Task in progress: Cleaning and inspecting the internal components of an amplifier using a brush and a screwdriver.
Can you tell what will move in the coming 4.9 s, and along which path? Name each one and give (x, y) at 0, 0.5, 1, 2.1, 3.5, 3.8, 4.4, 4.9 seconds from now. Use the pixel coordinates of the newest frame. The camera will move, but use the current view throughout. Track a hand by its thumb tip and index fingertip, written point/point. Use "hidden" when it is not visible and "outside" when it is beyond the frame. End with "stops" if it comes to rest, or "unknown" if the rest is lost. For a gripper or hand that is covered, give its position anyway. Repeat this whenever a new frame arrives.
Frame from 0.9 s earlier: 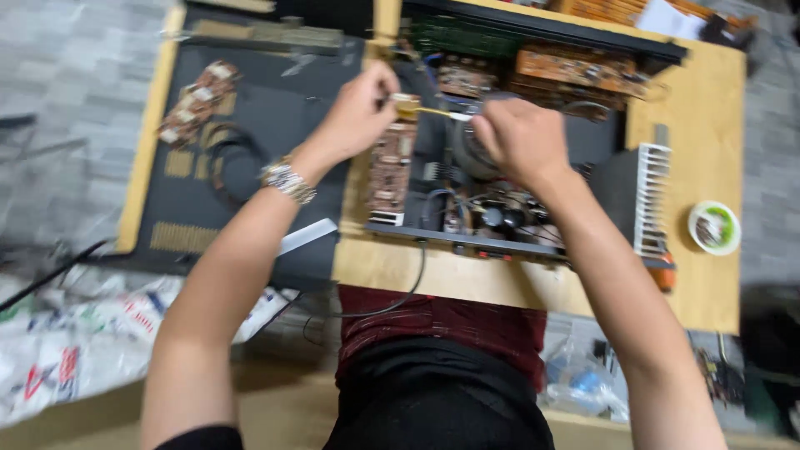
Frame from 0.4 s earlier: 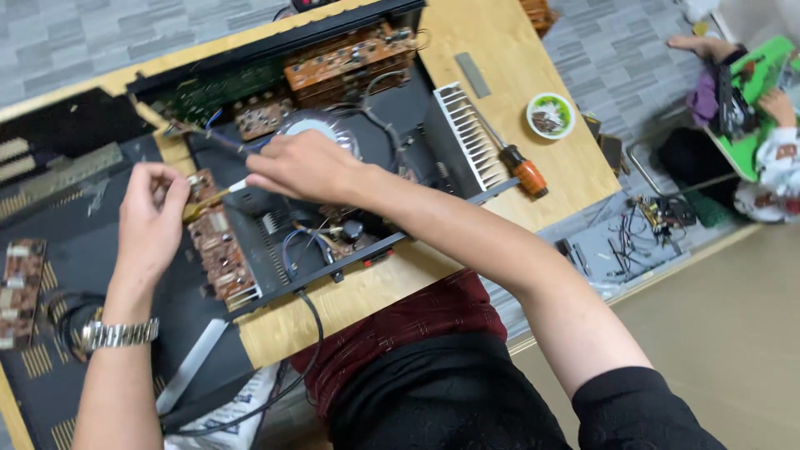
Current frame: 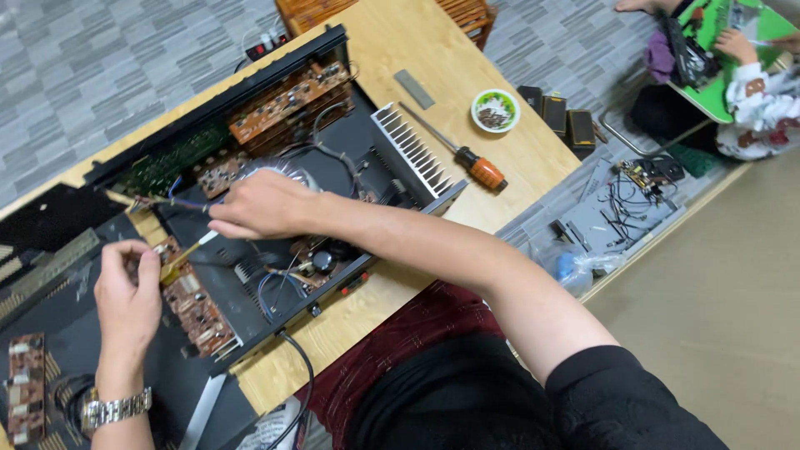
small yellow brush with white handle: (194, 249) (198, 238) (191, 244) (182, 226) (183, 238) (184, 242) (182, 244) (184, 251)
left hand: (149, 253)/(147, 252) (151, 256)/(143, 255) (140, 255)/(138, 253) (110, 259)/(126, 264) (108, 259)/(131, 259) (105, 260)/(122, 256) (112, 258)/(115, 288) (114, 256)/(120, 286)
right hand: (211, 226)/(237, 217) (213, 213)/(235, 208) (208, 222)/(227, 213) (208, 194)/(240, 196) (210, 215)/(232, 205) (211, 219)/(230, 211) (208, 218)/(230, 210) (208, 229)/(227, 220)

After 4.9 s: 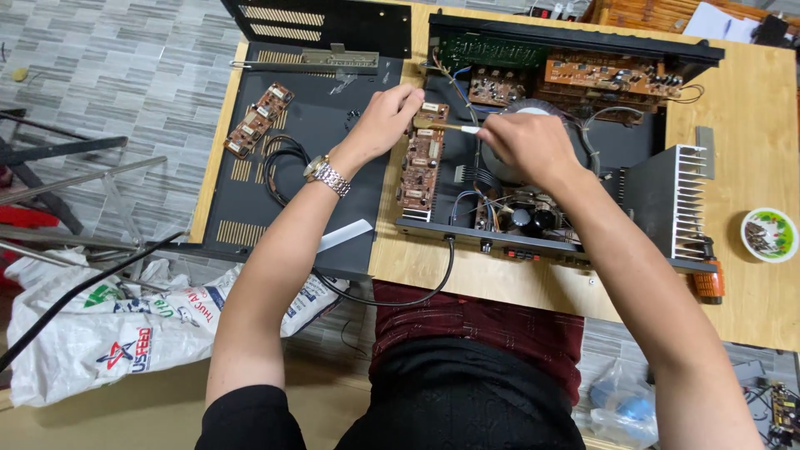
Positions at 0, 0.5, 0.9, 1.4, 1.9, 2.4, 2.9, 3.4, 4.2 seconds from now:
small yellow brush with white handle: (451, 127) (472, 99) (464, 105) (471, 105) (479, 98) (476, 102) (466, 115) (471, 108) (464, 112)
left hand: (423, 91)/(404, 115) (420, 93)/(411, 117) (423, 93)/(416, 113) (420, 106)/(422, 109) (413, 108)/(417, 107) (417, 106)/(418, 109) (412, 103)/(412, 113) (406, 100)/(409, 106) (420, 108)/(421, 107)
right hand: (484, 127)/(499, 132) (505, 108)/(520, 122) (499, 117)/(512, 125) (502, 118)/(505, 118) (508, 112)/(510, 111) (501, 110)/(513, 120) (495, 110)/(508, 124) (500, 105)/(508, 120) (497, 116)/(512, 129)

